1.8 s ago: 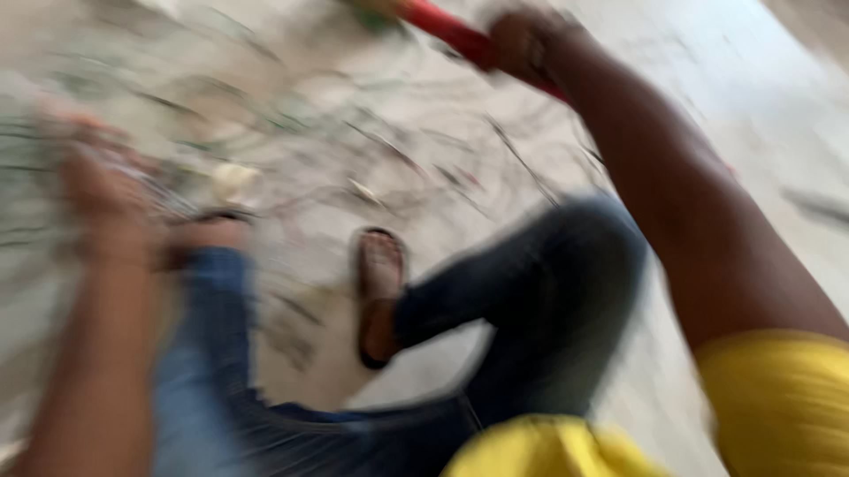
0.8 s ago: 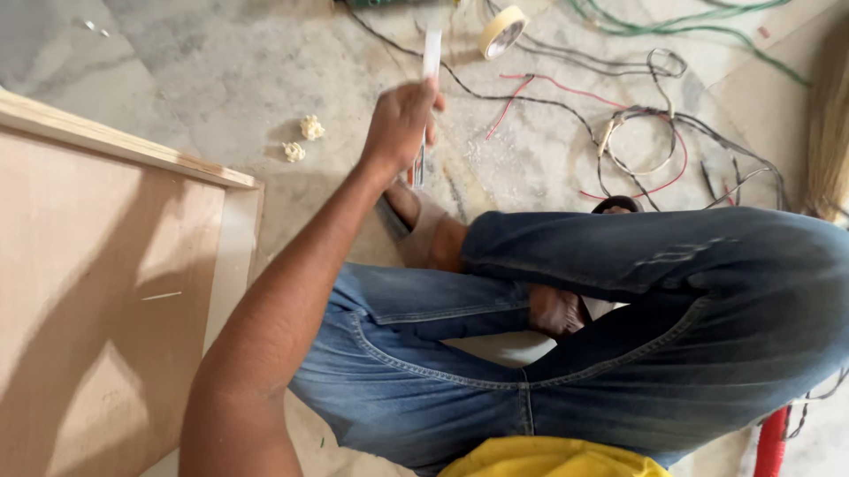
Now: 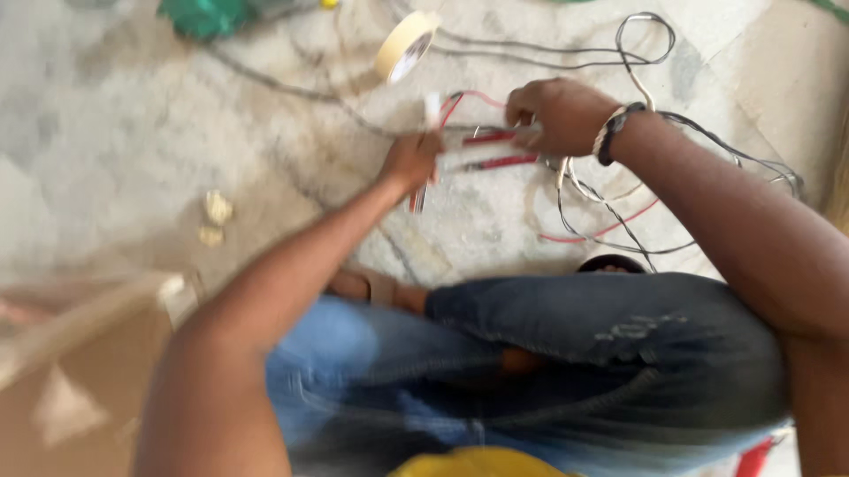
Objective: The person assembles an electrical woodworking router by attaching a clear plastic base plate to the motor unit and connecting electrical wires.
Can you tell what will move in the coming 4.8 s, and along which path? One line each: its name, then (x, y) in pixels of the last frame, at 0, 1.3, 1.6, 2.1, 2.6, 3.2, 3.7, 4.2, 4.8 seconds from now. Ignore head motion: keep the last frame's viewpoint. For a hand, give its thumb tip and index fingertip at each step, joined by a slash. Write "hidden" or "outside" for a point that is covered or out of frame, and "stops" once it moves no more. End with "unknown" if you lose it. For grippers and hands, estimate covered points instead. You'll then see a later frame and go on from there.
red-handled pincers: (517, 148) (563, 94) stops
translucent plastic bit case: (421, 183) (487, 149) (475, 141) (463, 133) (470, 108) (462, 111) (476, 129) (467, 142) (451, 114)
translucent plastic case cap: (432, 111) hidden (439, 143) (436, 133) (433, 122) (428, 179) hidden hidden hidden
left hand: (437, 131)/(442, 153) (491, 160)/(475, 165) (482, 152)/(478, 149) (476, 140)/(460, 122) (473, 111)/(467, 110) (455, 112)/(459, 120) (472, 143)/(471, 135) (468, 149)/(462, 135) (452, 128)/(446, 108)
right hand: (520, 143)/(519, 123) (509, 152)/(501, 139) (513, 147)/(504, 131) (503, 124)/(492, 131) (486, 136)/(475, 144) (497, 110)/(492, 112) (510, 110)/(501, 117) (502, 132)/(497, 143) (512, 110)/(508, 118)

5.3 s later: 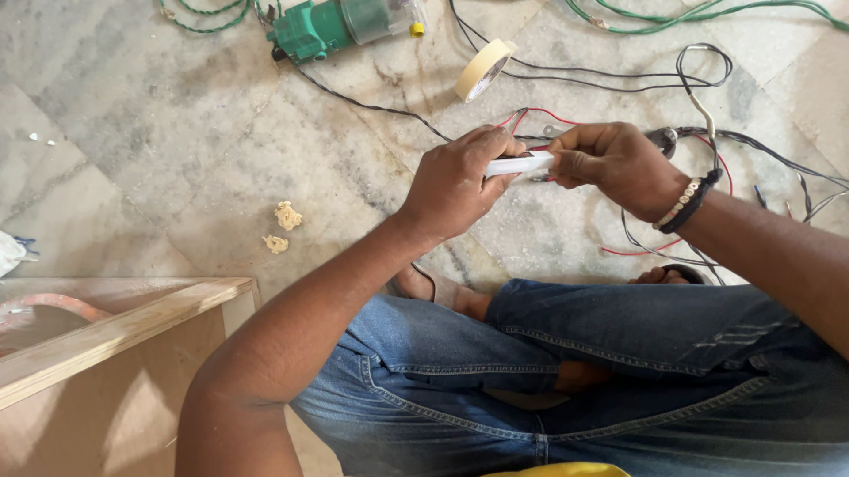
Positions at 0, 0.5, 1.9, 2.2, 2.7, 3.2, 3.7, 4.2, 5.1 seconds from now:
translucent plastic bit case: (520, 166) (522, 149) (532, 159) (535, 158) (540, 145) (505, 118) (524, 124) (522, 128) hidden
translucent plastic case cap: hidden hidden hidden hidden (458, 139) hidden hidden hidden (432, 198)
red router bit: hidden hidden hidden hidden hidden hidden hidden (530, 124) (508, 112)
left hand: (512, 175)/(514, 149) (528, 166)/(513, 148) (529, 159)/(533, 172) (533, 177)/(527, 142) (507, 125)/(488, 133) (448, 101)/(429, 111) (488, 172)/(477, 151) (496, 148)/(485, 149) (480, 126)/(474, 147)
right hand: (557, 158)/(548, 162) (561, 142)/(554, 156) (558, 166)/(566, 159) (549, 170)/(554, 162) (553, 156)/(555, 118) (514, 123)/(506, 122) (561, 108)/(551, 97) (558, 111)/(550, 100) (536, 105)/(517, 96)

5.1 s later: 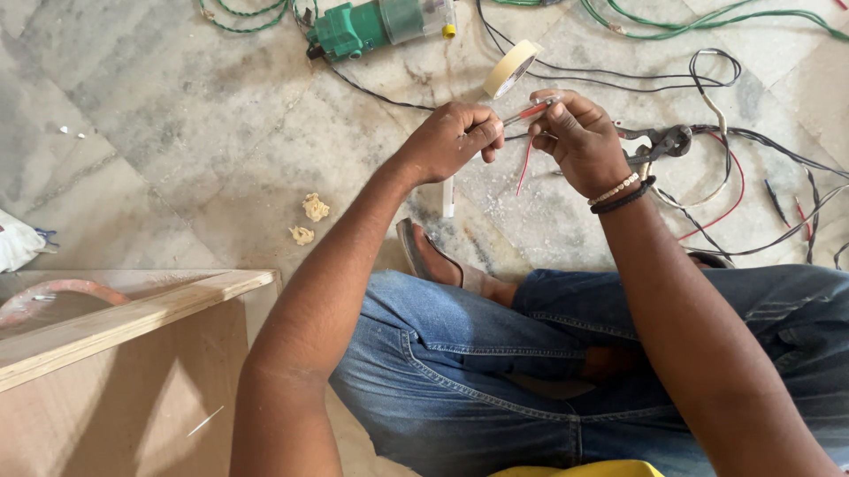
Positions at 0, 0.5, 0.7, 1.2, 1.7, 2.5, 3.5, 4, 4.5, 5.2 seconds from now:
red router bit: (528, 113) (530, 114) (533, 115) (523, 109) (516, 107) (519, 106) (504, 138) hidden hidden hidden
left hand: (502, 124)/(494, 146) (511, 133)/(501, 137) (511, 127)/(507, 129) (510, 118)/(511, 117) (501, 113)/(501, 107) (507, 117)/(505, 91) (516, 121)/(510, 121) (534, 124)/(512, 113) (534, 133)/(523, 123) (529, 130)/(523, 124)
right hand: (555, 106)/(535, 99) (562, 102)/(559, 105) (565, 98)/(566, 102) (553, 97)/(552, 103) (543, 117)/(544, 122) (558, 109)/(557, 113) (547, 121)/(543, 132) (540, 111)/(539, 124) stops

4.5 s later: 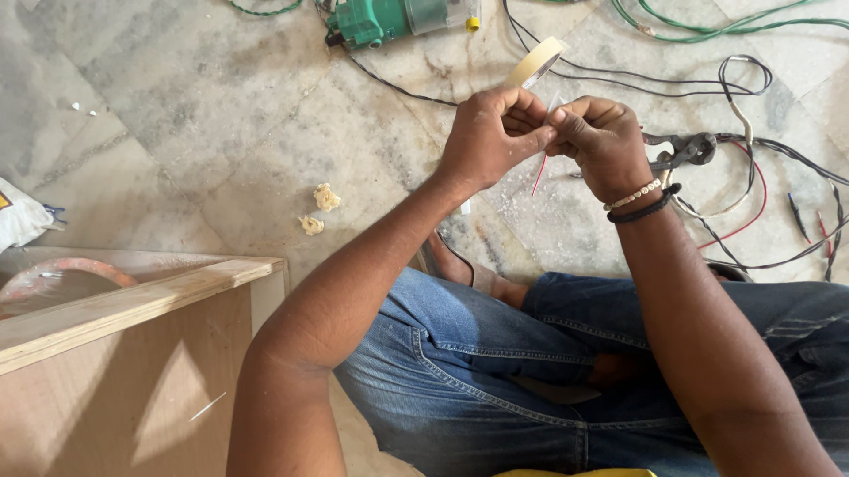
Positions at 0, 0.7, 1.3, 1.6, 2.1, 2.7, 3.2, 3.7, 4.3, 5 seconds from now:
red router bit: hidden hidden hidden hidden hidden hidden (535, 127) (534, 124) (531, 137) (572, 116)
small clear plastic wrapper: (552, 110) (551, 109) (551, 114) (553, 120) (545, 120) (545, 130) (535, 130) (530, 126) (525, 132) (488, 206)
left hand: (556, 131)/(545, 119) (551, 128)/(545, 120) (545, 127)/(543, 131) (539, 117)/(544, 121) (541, 125)/(529, 126) (541, 116)/(521, 110) (519, 121)/(516, 117) (516, 112)/(513, 107) (523, 136)/(514, 129) (503, 193)/(492, 186)
right hand: (560, 112)/(555, 123) (559, 113)/(554, 122) (555, 114)/(554, 126) (564, 114)/(561, 125) (550, 114)/(558, 114) (559, 118)/(559, 118) (554, 129)/(551, 115) (549, 132)/(536, 123) (557, 126)/(544, 122) (585, 126)/(581, 109)

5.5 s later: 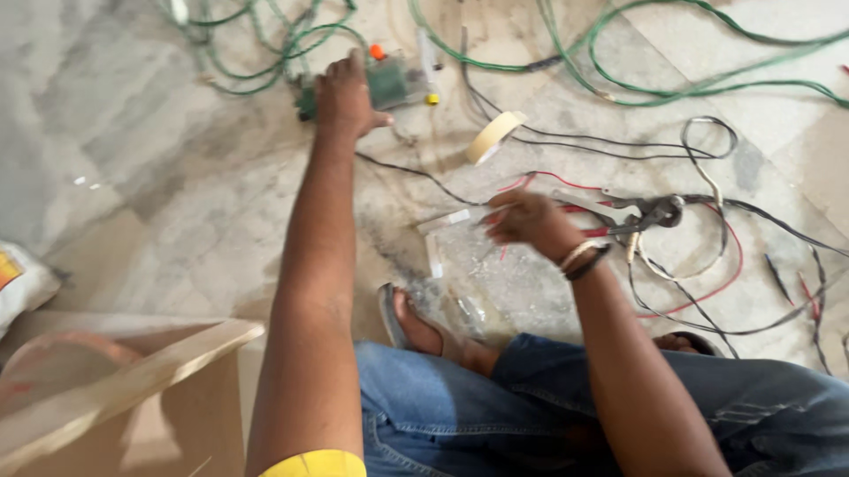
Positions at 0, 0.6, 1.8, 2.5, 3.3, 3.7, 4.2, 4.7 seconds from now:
green electric router with clear base: (373, 87) (391, 125) (530, 379) (502, 388) (537, 329) (551, 260) (434, 170) (430, 172)
red router bit: (496, 223) hidden (470, 262) stops
left hand: (391, 118)/(355, 54) (405, 170)/(372, 127) (521, 406)/(499, 355) (457, 261)/(506, 258) (557, 336)/(527, 260) (522, 302)/(508, 253) (417, 197)/(414, 153) (420, 201)/(415, 153)
right hand: (504, 212)/(493, 207) (497, 253)/(501, 259) (539, 381)/(522, 323) (527, 418)/(469, 347) (568, 274)/(542, 271) (604, 246)/(565, 233) (502, 299)/(509, 271) (568, 220)/(583, 198)

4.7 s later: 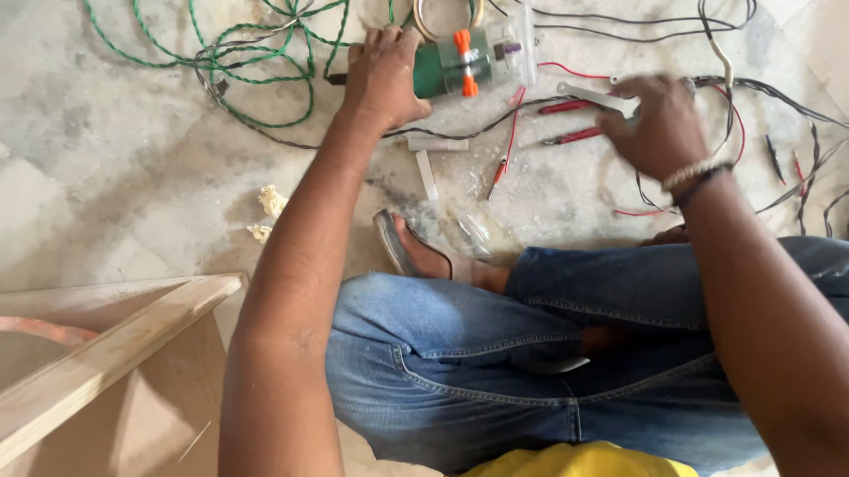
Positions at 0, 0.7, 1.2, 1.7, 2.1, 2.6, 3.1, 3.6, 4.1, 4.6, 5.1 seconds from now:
green electric router with clear base: (438, 68) (432, 80) (451, 106) stops
red-handled pincers: (590, 119) (590, 119) (590, 119) (590, 119) (590, 119) (633, 152) (628, 146) (615, 150) stops
large flat steel wrench: (597, 98) (586, 81) outside (481, 18) (471, 37) (479, 35) (484, 27) (486, 36) (482, 48) (516, 62) (516, 50)
small flat steel wrench: hidden hidden hidden hidden hidden hidden hidden hidden (644, 115) (607, 59) (563, 41)
left hand: (423, 108)/(414, 45) (417, 122)/(409, 52) (507, 36)/outside (481, 3)/(481, 15) (479, 15)/(472, 19) (500, 32)/(488, 28) (501, 8)/(484, 12) outside outside/(469, 3) (523, 10)/(510, 55) outside/(501, 4)
right hand: (601, 119)/(618, 92) (607, 99)/(612, 86) (700, 3)/outside outside (631, 101)/(629, 78) (626, 122)/(641, 116) (632, 117)/(650, 101) (625, 117)/(609, 102) (649, 120)/(651, 107) (599, 82)/outside (553, 24)/(556, 14)

